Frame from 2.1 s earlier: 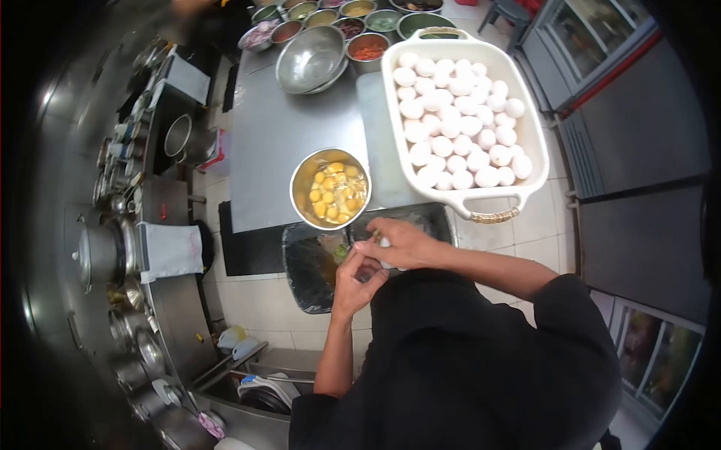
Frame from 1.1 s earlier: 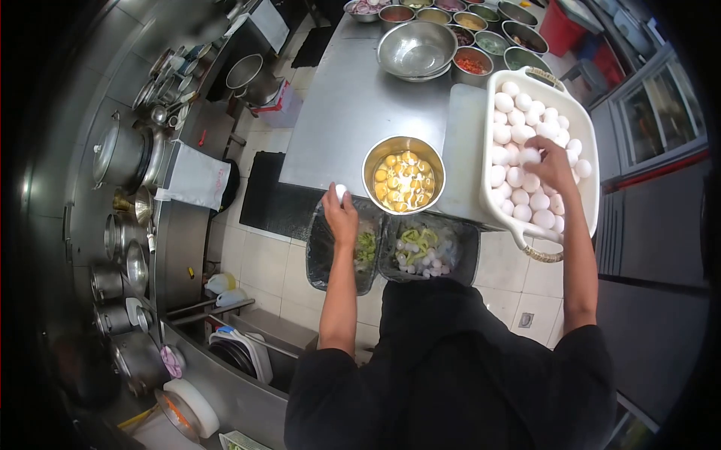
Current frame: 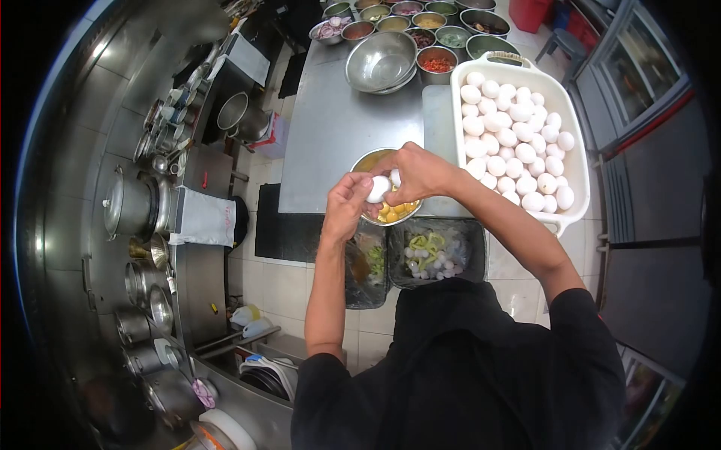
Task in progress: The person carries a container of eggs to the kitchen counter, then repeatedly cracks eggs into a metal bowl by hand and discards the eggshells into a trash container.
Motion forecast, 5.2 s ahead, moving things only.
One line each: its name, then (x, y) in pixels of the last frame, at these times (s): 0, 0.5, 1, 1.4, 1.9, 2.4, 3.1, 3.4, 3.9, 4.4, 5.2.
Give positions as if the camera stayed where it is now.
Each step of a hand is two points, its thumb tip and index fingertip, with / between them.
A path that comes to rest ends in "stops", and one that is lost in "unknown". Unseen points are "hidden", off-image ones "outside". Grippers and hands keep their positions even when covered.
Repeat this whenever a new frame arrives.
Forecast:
white egg: (377, 188) (379, 183) (377, 181) (378, 176) (382, 227) hidden hidden hidden hidden hidden hidden
white egg: (395, 178) (396, 181) (394, 181) (399, 201) (405, 225) (410, 248) (320, 212) (326, 213) (359, 187) (377, 185) (369, 183)
white egg: hidden hidden hidden hidden hidden hidden (491, 109) (453, 129) (380, 175) (394, 178) hidden
left hand: (367, 179)/(373, 178) (379, 190)/(377, 173) (380, 188)/(376, 170) (377, 184)/(375, 166) (389, 234)/(384, 212) (403, 253)/(403, 235) (328, 213)/(309, 208) (330, 212)/(319, 205) (351, 186)/(355, 178) (379, 195)/(379, 177) (367, 187)/(364, 168)
right hand: (390, 197)/(376, 176) (387, 194)/(379, 174) (387, 190)/(380, 171) (394, 183)/(382, 165) (432, 232)/(433, 216) (417, 237)/(423, 209) (491, 107)/(485, 101) (442, 111)/(436, 113) (375, 193)/(357, 174) (390, 197)/(374, 177) (401, 178)/(388, 166)

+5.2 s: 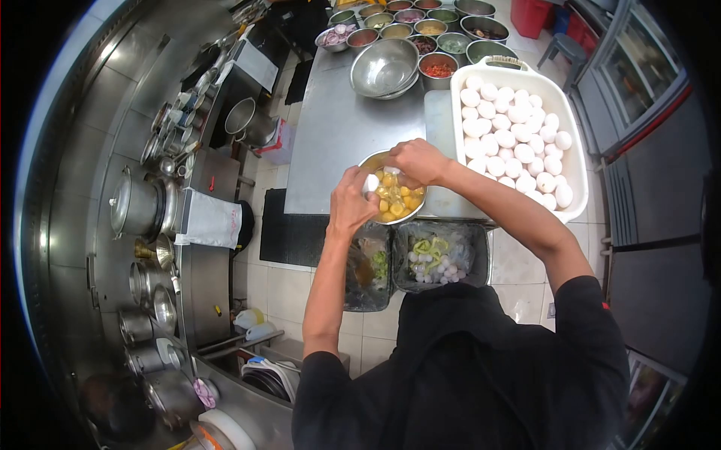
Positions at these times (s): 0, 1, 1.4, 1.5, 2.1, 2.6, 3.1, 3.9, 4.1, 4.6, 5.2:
white egg: hidden (351, 228) (325, 215) (330, 212) (345, 193) (370, 180) (368, 183) hidden hidden hidden hidden
white egg: (563, 139) (563, 139) (560, 139) (559, 128) (394, 168) (388, 174) (396, 201) (409, 245) (362, 234) (334, 213) (353, 190)
white egg: hidden hidden hidden hidden hidden hidden hidden hidden hidden (520, 151) (393, 168)
left hand: (369, 185)/(367, 167) (358, 235)/(340, 220) (334, 218)/(316, 211) (340, 218)/(322, 209) (338, 196)/(341, 184) (374, 190)/(370, 173) (368, 187)/(365, 165) (415, 254)/(403, 232) (368, 236)/(355, 225) (339, 215)/(323, 207) (343, 188)/(351, 181)
right hand: (402, 177)/(390, 165) (520, 146)/(517, 135) (565, 144)/(558, 126) (559, 135)/(554, 118) (382, 182)/(370, 161) (381, 188)/(366, 171) (399, 178)/(384, 167) (408, 238)/(410, 220) (470, 168)/(467, 159) (518, 144)/(523, 136) (381, 185)/(371, 159)

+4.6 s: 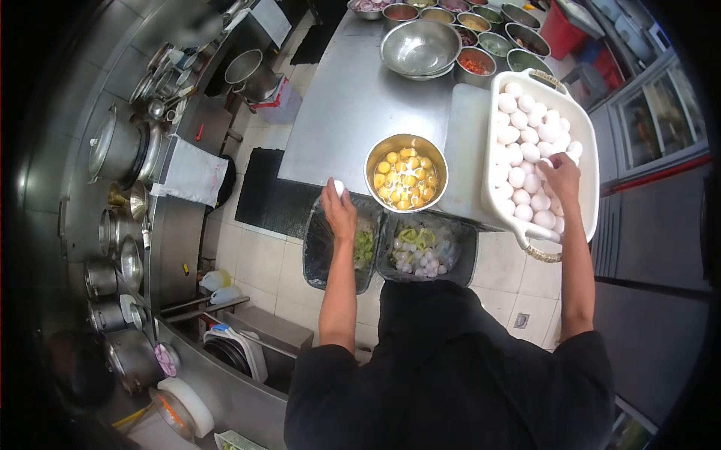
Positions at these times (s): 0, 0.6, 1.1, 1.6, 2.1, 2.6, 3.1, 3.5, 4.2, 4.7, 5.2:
white egg: (338, 188) (387, 169) (419, 165) (420, 159) (417, 161) hidden hidden hidden hidden hidden hidden
white egg: (544, 169) (433, 157) (431, 161) (429, 163) (430, 207) (430, 247) (374, 226) (325, 190) (362, 171) (397, 160) (405, 158)
white egg: (573, 222) (573, 222) (573, 222) (573, 222) (573, 222) (573, 222) (573, 222) (571, 218) (450, 157) (418, 159) (420, 164)
left hand: (342, 190)/(326, 179) (369, 166)/(377, 159) (404, 164)/(409, 157) (408, 169)/(409, 151) (404, 168)/(409, 143) (433, 258)/(431, 226) (370, 223)/(371, 211) (334, 191)/(315, 181) (358, 168)/(360, 156) (397, 170)/(398, 151) (404, 165)/(406, 149)
right hand: (545, 162)/(550, 156) (418, 173)/(410, 141) (426, 180)/(408, 155) (422, 176)/(411, 154) (431, 170)/(414, 147) (435, 244)/(445, 226) (524, 203)/(523, 195) (570, 225)/(575, 209) (430, 169)/(428, 142) (406, 176)/(398, 150) (411, 174)/(404, 147)

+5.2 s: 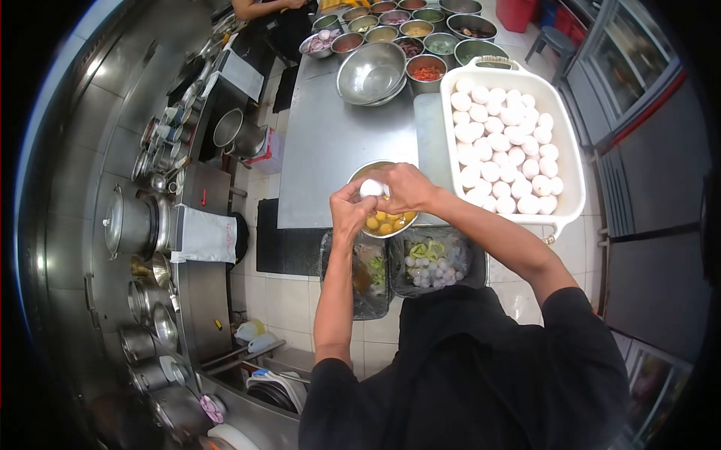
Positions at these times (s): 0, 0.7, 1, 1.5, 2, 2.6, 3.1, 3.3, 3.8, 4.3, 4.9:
white egg: (371, 189) (377, 241) hidden hidden hidden hidden hidden hidden hidden hidden hidden
white egg: (385, 190) (413, 248) (424, 272) (339, 241) (331, 227) (323, 214) (328, 227) (323, 225) (357, 197) (371, 190) (366, 194)
white egg: hidden hidden hidden hidden (535, 161) (414, 170) (431, 190) (416, 189) (379, 183) (388, 185) (412, 238)
left hand: (372, 195)/(372, 180) (389, 247)/(377, 227) (431, 282)/(424, 257) (344, 242)/(333, 233) (338, 228)/(322, 220) (316, 218)/(314, 202) (332, 229)/(317, 221) (324, 226)/(318, 217) (348, 196)/(354, 185) (374, 197)/(373, 179) (372, 200)/(362, 179)
right hand: (378, 202)/(367, 179) (414, 248)/(424, 224) (408, 256)/(417, 240) (533, 179)/(528, 162) (538, 162)/(531, 149) (388, 182)/(393, 175) (406, 197)/(412, 195) (394, 202)/(395, 189) (373, 204)/(355, 186) (378, 202)/(364, 180) (406, 189)/(395, 168)

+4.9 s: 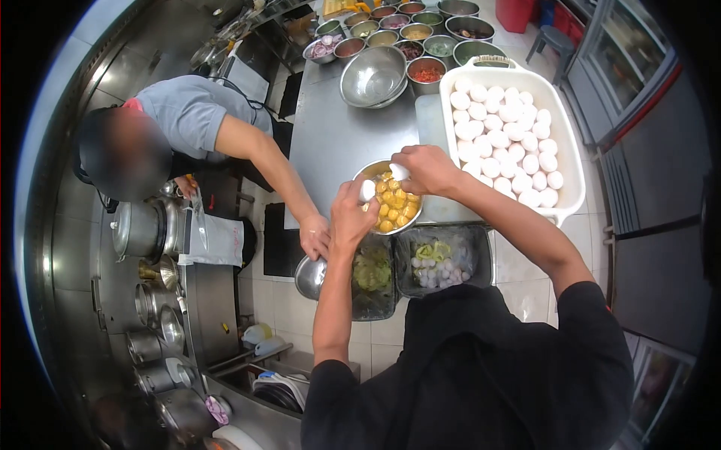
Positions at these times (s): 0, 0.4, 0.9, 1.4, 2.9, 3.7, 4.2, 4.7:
white egg: (414, 233) (429, 266) (361, 243) (327, 226) (367, 189) (388, 244) hidden hidden
white egg: hidden hidden hidden (512, 129) (382, 190) (398, 231) (407, 255) (329, 229)
left hand: (374, 197)/(364, 177) (428, 274)/(420, 242) (361, 243)/(355, 233) (335, 227)/(317, 222) (369, 198)/(369, 179) (397, 251)/(388, 229) (404, 258)/(397, 238) (335, 229)/(319, 222)
right hand: (408, 185)/(397, 165) (427, 256)/(437, 240) (481, 154)/(482, 145) (515, 134)/(517, 118) (374, 200)/(371, 182) (428, 255)/(434, 231) (423, 256)/(427, 225) (521, 202)/(531, 183)

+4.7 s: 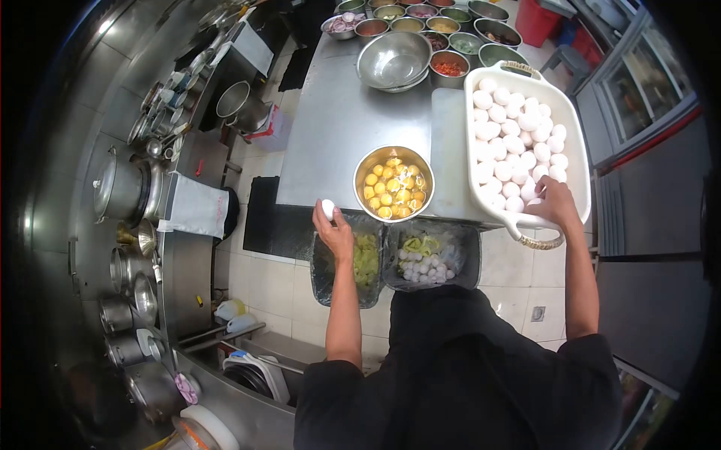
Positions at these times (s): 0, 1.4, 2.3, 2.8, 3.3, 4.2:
white egg: (328, 209) (387, 175) (377, 183) hidden hidden hidden
white egg: (535, 205) (405, 175) (425, 229) (435, 256) (334, 221) (357, 189)
white egg: hidden hidden hidden hidden (548, 195) (421, 173)
left hand: (335, 209)/(318, 200) (388, 184)/(387, 165) (382, 191)/(375, 169) (437, 268)/(433, 241) (340, 220)/(327, 213) (348, 187)/(354, 178)
right hand: (530, 210)/(541, 193) (399, 189)/(385, 163) (423, 186)/(421, 166) (428, 239)/(428, 239) (541, 205)/(546, 192) (405, 190)/(395, 158)

